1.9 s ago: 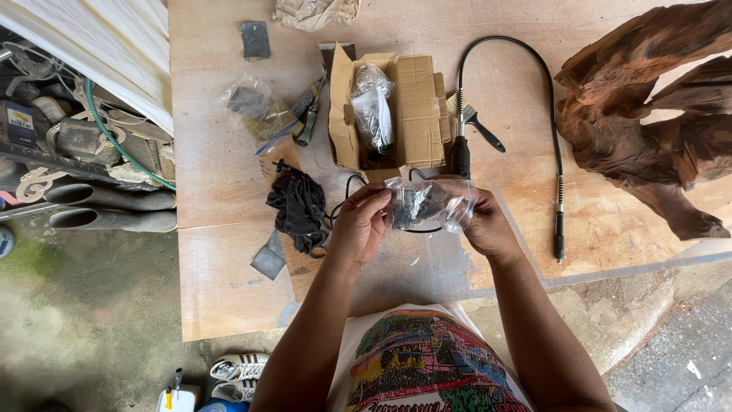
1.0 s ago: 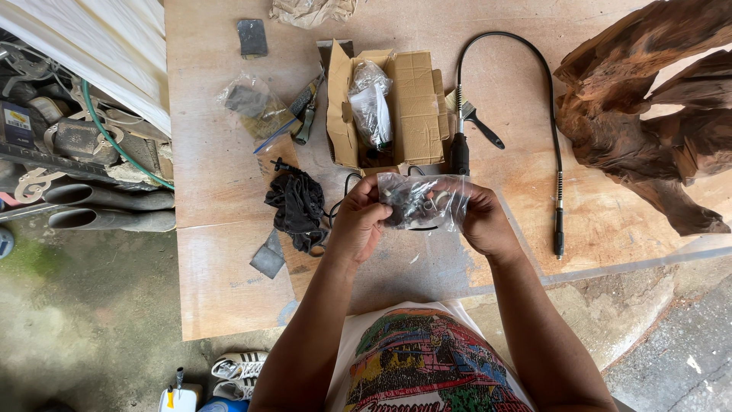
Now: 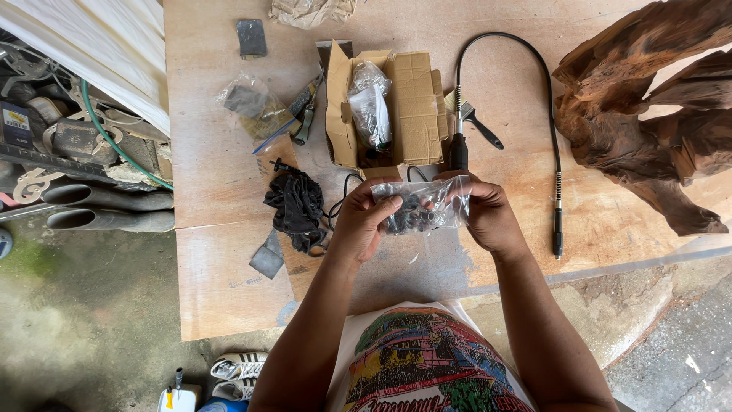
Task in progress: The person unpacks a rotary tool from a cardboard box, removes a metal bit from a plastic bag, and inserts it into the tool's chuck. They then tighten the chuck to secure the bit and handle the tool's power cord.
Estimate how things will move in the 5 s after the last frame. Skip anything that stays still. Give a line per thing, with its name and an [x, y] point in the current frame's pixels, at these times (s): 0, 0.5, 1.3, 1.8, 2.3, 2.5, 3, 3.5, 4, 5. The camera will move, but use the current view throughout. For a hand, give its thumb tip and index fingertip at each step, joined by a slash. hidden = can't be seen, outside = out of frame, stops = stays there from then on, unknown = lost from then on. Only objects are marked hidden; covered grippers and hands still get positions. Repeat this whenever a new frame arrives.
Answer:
clear plastic bag of small tool bits: [420, 206] [420, 210] [418, 215] [418, 215] [408, 198] [403, 200] [388, 203] [390, 206] [391, 205] [361, 222]
small gray cutting disc: hidden hidden hidden hidden [449, 187] [447, 189] [450, 193] [471, 196] [462, 203] [432, 213]
left hand: [404, 202]/[398, 181] [408, 204]/[400, 187] [407, 209]/[404, 198] [414, 207]/[408, 197] [376, 187]/[374, 183] [374, 192]/[377, 181] [371, 197]/[381, 185] [372, 197]/[380, 183] [371, 197]/[378, 184] [346, 211]/[365, 209]
right hand: [439, 202]/[441, 203] [438, 209]/[426, 207] [425, 209]/[420, 198] [424, 211]/[425, 206] [456, 190]/[458, 192] [454, 194]/[454, 194] [459, 196]/[457, 190] [493, 193]/[466, 178] [474, 214]/[465, 186] [435, 209]/[427, 202]

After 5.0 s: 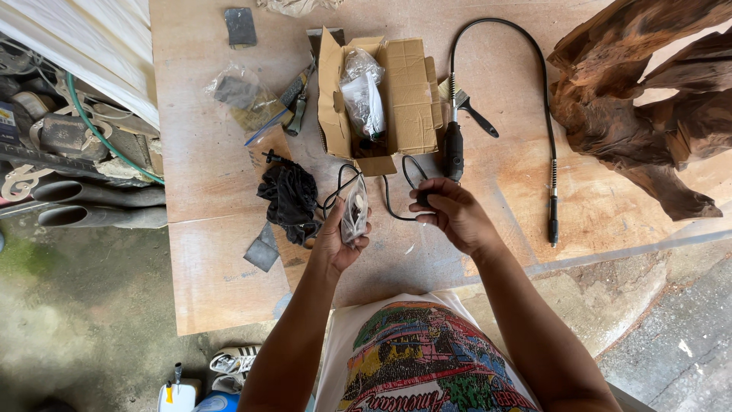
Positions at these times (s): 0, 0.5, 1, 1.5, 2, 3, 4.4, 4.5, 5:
clear plastic bag of small tool bits: [355, 212] [382, 202] [400, 198] [410, 209] [408, 212] [410, 209] [407, 235] [406, 231] [433, 229]
small metal bit with dark head: hidden hidden hidden hidden hidden hidden [415, 220] [420, 218] [422, 206]
left hand: [339, 200]/[358, 198] [356, 191]/[363, 177] [366, 187]/[375, 169] [380, 196]/[391, 172] [376, 193]/[393, 164] [385, 213]/[391, 173] [400, 233]/[406, 222] [404, 231]/[408, 209] [416, 208]/[418, 209]
right hand: [429, 197]/[421, 189] [428, 194]/[419, 188] [450, 197]/[444, 189] [438, 215]/[430, 204] [416, 215]/[410, 195] [431, 211]/[426, 198] [425, 229]/[418, 221] [430, 225]/[423, 218] [436, 211]/[430, 200]

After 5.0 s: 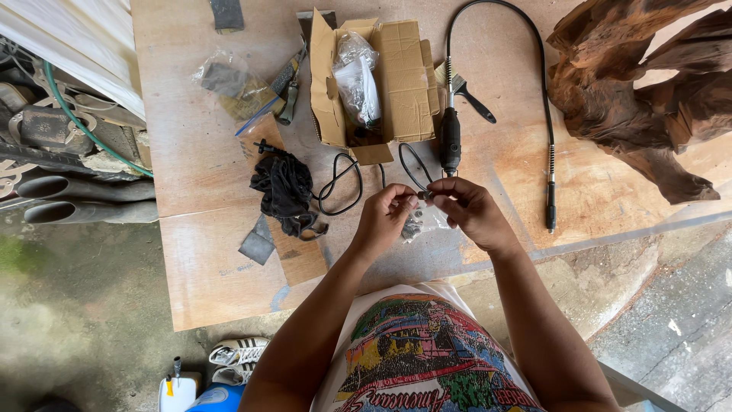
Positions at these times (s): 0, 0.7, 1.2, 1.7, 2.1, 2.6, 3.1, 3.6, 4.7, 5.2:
small metal bit with dark head: [421, 196] [437, 189] [445, 193] [443, 201] [443, 204] [463, 192] [450, 206] [440, 208] [431, 208] [436, 197]
left hand: [415, 198]/[416, 199] [415, 197]/[416, 186] [426, 205]/[428, 194] [443, 203]/[447, 198] [437, 202]/[438, 211] [426, 194]/[428, 190] [422, 201]/[430, 187] [434, 204]/[431, 200] [405, 209]/[411, 198] [433, 197]/[441, 191]
right hand: [435, 200]/[429, 189] [448, 193]/[446, 179] [459, 195]/[453, 186] [453, 206]/[452, 197] [448, 211]/[448, 206] [476, 195]/[471, 185] [453, 213]/[445, 200] [446, 219]/[437, 202] [440, 218]/[437, 197] [444, 210]/[447, 182]

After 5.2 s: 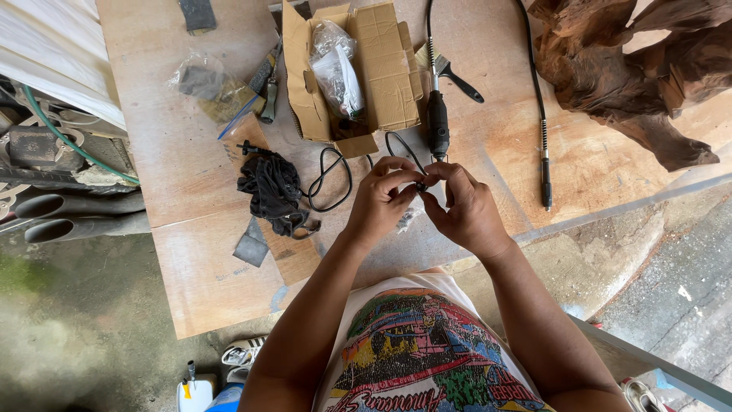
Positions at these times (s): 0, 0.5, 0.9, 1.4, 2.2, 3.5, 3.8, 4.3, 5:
clear plastic bag of small tool bits: [409, 215] [409, 215] [409, 215] [409, 215] [409, 215] [409, 215] [407, 209] [402, 197] [392, 217]
small metal bit with dark head: [420, 185] [431, 180] [437, 183] [425, 200] [441, 180] [411, 192] hidden hidden hidden
left hand: [418, 186]/[424, 179] [421, 184]/[426, 167] [412, 195]/[416, 184] [398, 186]/[410, 168] [422, 170]/[421, 170] [409, 197]/[411, 192] [391, 197]/[390, 191] [368, 173]/[397, 175] [378, 190]/[375, 169]
right hand: [429, 198]/[429, 170] [441, 191]/[442, 166] [449, 188]/[442, 175] [430, 200]/[422, 197] [450, 182]/[442, 173] [419, 198]/[413, 191] [419, 202]/[411, 200] [423, 190]/[409, 180] [422, 192]/[414, 185]

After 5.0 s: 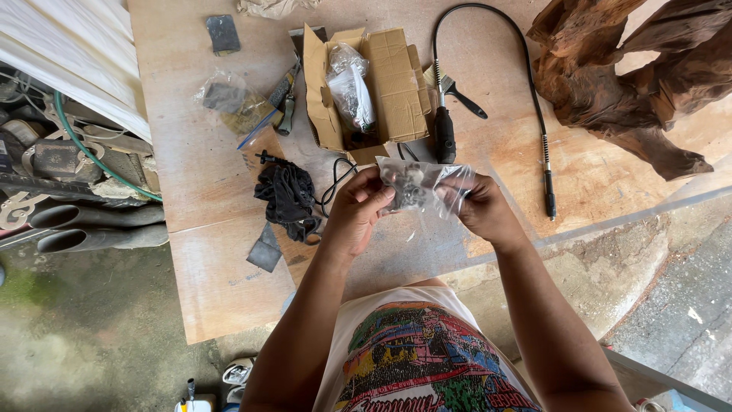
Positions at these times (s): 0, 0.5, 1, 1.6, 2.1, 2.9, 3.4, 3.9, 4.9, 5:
clear plastic bag of small tool bits: [423, 187] [414, 199] [417, 208] [416, 216] [415, 216] [408, 211] [412, 213] [411, 211] stops
left hand: [394, 190]/[391, 171] [395, 202]/[392, 179] [399, 215]/[397, 194] [404, 220]/[396, 187] [401, 219]/[395, 183] [387, 210]/[385, 179] [398, 213]/[397, 182] [398, 213]/[399, 181] [403, 210]/[403, 177] [400, 204]/[399, 175]
right hand: [436, 191]/[428, 185] [424, 205]/[418, 182] [427, 218]/[424, 203] [428, 219]/[428, 226] [426, 217]/[422, 213] [431, 205]/[431, 206] [430, 196]/[428, 199] [429, 195]/[427, 197] stops

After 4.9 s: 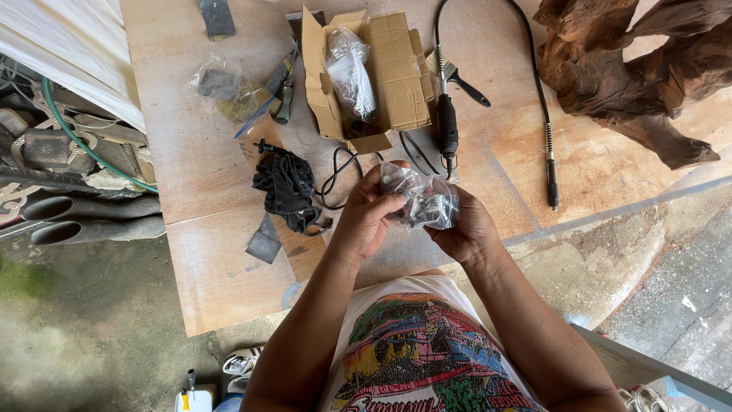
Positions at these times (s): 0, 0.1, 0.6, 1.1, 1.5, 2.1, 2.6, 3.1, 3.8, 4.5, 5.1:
clear plastic bag of small tool bits: [419, 198] [416, 194] [415, 183] [418, 178] [421, 178] [423, 185] [428, 182] [416, 185] [416, 188] [403, 175] [394, 205]
left hand: [406, 198]/[406, 164] [403, 192]/[402, 162] [393, 200]/[387, 151] [388, 194]/[387, 149] [387, 181]/[387, 147] [400, 188]/[398, 150] [403, 187]/[398, 167] [409, 184]/[400, 164] [403, 186]/[395, 171] [377, 180]/[364, 173] [391, 226]/[379, 196]
right hand: [433, 185]/[427, 182] [434, 182]/[428, 180] [423, 188]/[424, 192] [429, 182]/[422, 170] [435, 179]/[431, 181] [421, 197]/[417, 188] [424, 184]/[420, 186] [418, 190]/[415, 187] [414, 189]/[412, 189] [427, 181]/[419, 187] [409, 183]/[408, 183]

